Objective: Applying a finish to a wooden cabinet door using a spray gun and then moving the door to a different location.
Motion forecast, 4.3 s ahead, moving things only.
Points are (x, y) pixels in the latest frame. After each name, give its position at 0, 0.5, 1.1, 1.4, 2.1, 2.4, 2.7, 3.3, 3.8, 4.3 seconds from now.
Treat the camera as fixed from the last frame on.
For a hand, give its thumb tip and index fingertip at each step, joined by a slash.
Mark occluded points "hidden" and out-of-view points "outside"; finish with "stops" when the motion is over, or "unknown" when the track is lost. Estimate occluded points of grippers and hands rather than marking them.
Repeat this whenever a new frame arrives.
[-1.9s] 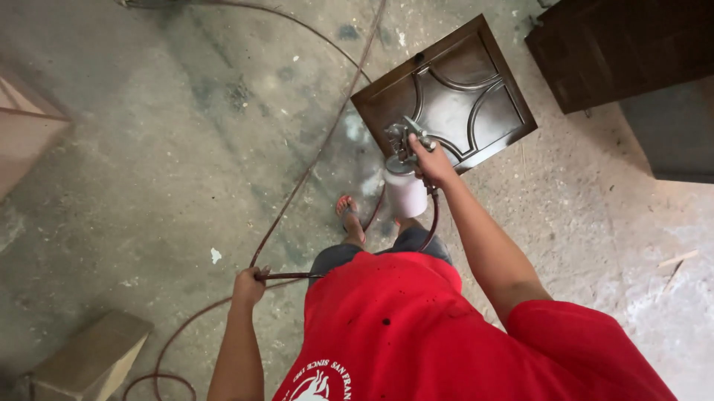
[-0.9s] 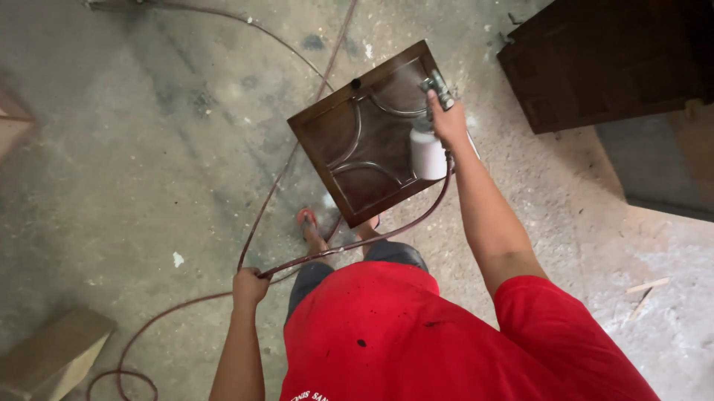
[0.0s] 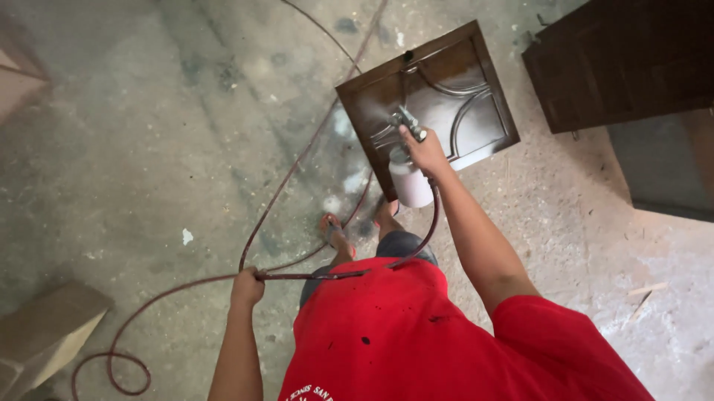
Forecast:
spray gun with white cup: (407, 159) (444, 152) (514, 126) (469, 145) (434, 165) (502, 127) (538, 114) (467, 167) (423, 197) (529, 154)
dark red air hose: (270, 276) (290, 265) (325, 240) (308, 256) (297, 270) (330, 241) (347, 228) (307, 256) (289, 272) (347, 244)
left hand: (262, 275)/(261, 277) (282, 268)/(283, 269) (324, 244)/(318, 249) (303, 260)/(302, 263) (292, 272)/(292, 274) (323, 246)/(324, 247) (342, 233)/(341, 235) (309, 259)/(299, 260) (287, 276)/(283, 276) (344, 247)/(340, 251)
right hand: (401, 129)/(406, 145) (442, 116)/(443, 132) (509, 89)/(516, 108) (462, 109)/(465, 124) (420, 123)/(430, 139) (489, 82)/(498, 98) (531, 67)/(543, 85) (457, 131)/(460, 144) (413, 160)/(422, 177) (522, 112)/(527, 127)

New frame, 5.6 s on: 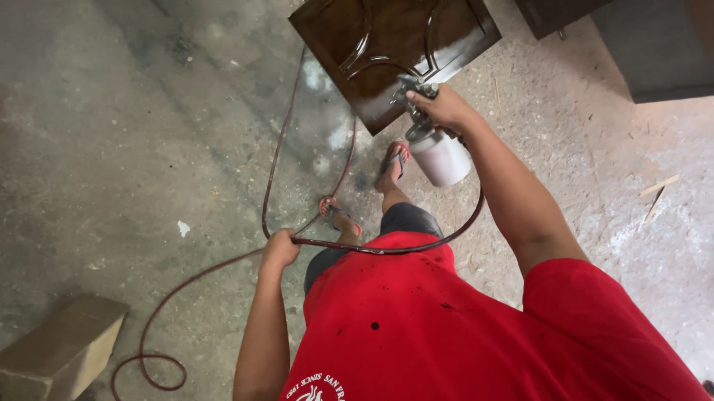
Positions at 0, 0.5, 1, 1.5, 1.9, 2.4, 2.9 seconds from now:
spray gun with white cup: (428, 134) (526, 58) (528, 60) (439, 131) (447, 145) (548, 83) (494, 125)
dark red air hose: (301, 241) (349, 188) (359, 195) (314, 237) (318, 237) (365, 197) (300, 225)
left hand: (296, 243)/(297, 244) (349, 184)/(345, 193) (357, 196)/(353, 199) (312, 238)/(308, 239) (312, 240)/(312, 238) (364, 200)/(356, 203) (293, 229)/(287, 222)
right hand: (404, 91)/(420, 103) (510, 12)/(518, 30) (505, 19)/(517, 31) (408, 95)/(419, 108) (423, 114)/(436, 128) (544, 42)/(547, 62) (503, 104)/(490, 105)

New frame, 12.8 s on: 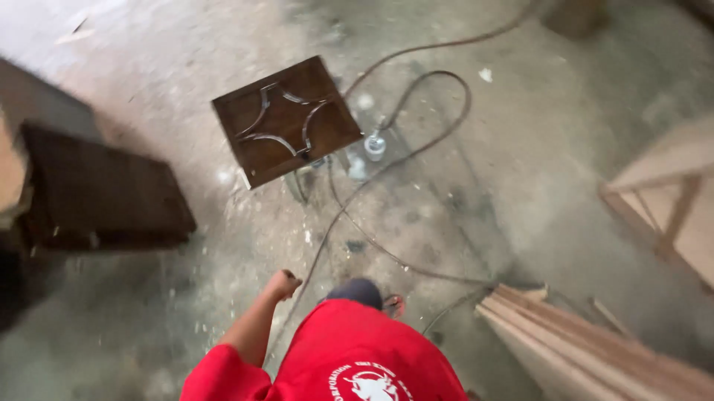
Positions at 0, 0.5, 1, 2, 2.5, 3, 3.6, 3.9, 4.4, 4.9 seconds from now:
left hand: (303, 279)/(298, 280) (342, 238)/(341, 247) (356, 173)/(359, 177) (310, 159)/(302, 177) (266, 122)/(256, 132) (232, 189)/(234, 203) (203, 120)/(227, 131) (203, 118)/(226, 129) (191, 113)/(218, 121) (132, 83)/(177, 96)

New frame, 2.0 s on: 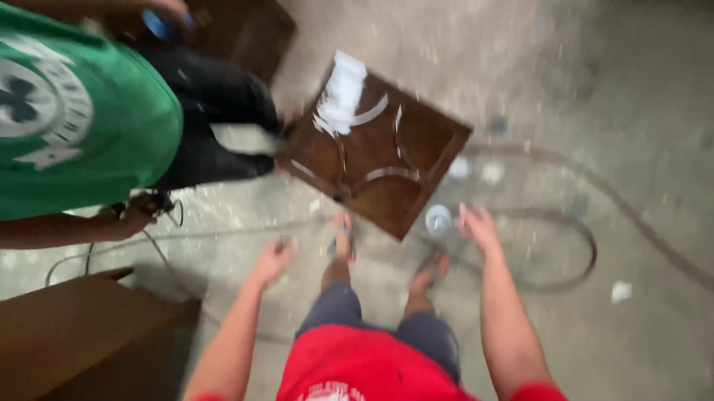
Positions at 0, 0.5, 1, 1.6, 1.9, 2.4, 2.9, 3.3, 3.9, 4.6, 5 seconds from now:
left hand: (300, 244)/(290, 237) (310, 173)/(302, 162) (253, 163)/(251, 168) (300, 78)/(317, 100) (301, 76)/(316, 99) (289, 68)/(307, 95) (198, 52)/(239, 93) outside outside outside outside
right hand: (461, 205)/(472, 207) (443, 167)/(447, 171) (455, 166)/(445, 181) (455, 158)/(436, 163) (461, 156)/(437, 159) (460, 147)/(431, 150) (504, 168)/(446, 161) (446, 101)/(377, 93) outside outside (541, 73)/(468, 72)

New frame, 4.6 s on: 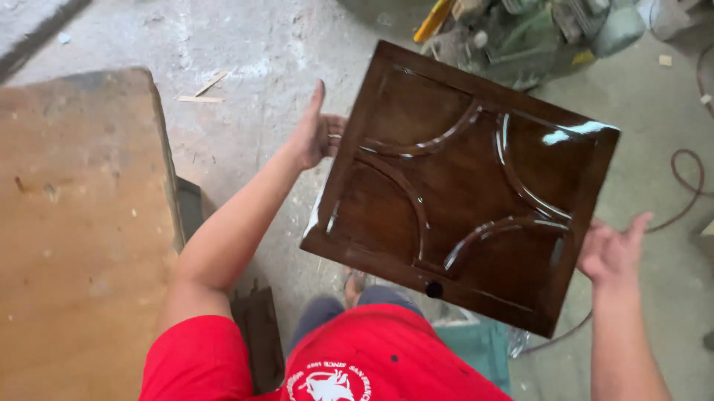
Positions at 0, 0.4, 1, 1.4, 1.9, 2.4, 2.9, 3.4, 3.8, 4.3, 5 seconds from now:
left hand: (317, 83)/(351, 128) (357, 151)/(377, 195) (395, 240)/(410, 273) (336, 274)/(362, 291) (307, 255)/(339, 265) (304, 263)/(334, 264) (335, 276)/(370, 269) (377, 304)/(397, 291) (479, 331)/(503, 320) (513, 339)/(544, 320) (504, 368)/(526, 353)
right hand: (652, 216)/(583, 215) (677, 239)/(621, 256) (706, 302)/(630, 298) (591, 215)/(550, 236) (544, 151)/(518, 181) (478, 100)/(475, 137) (472, 79)/(482, 124) (481, 69)/(494, 107) (543, 69)/(555, 109) (558, 80)/(574, 121) (536, 117)/(553, 145)

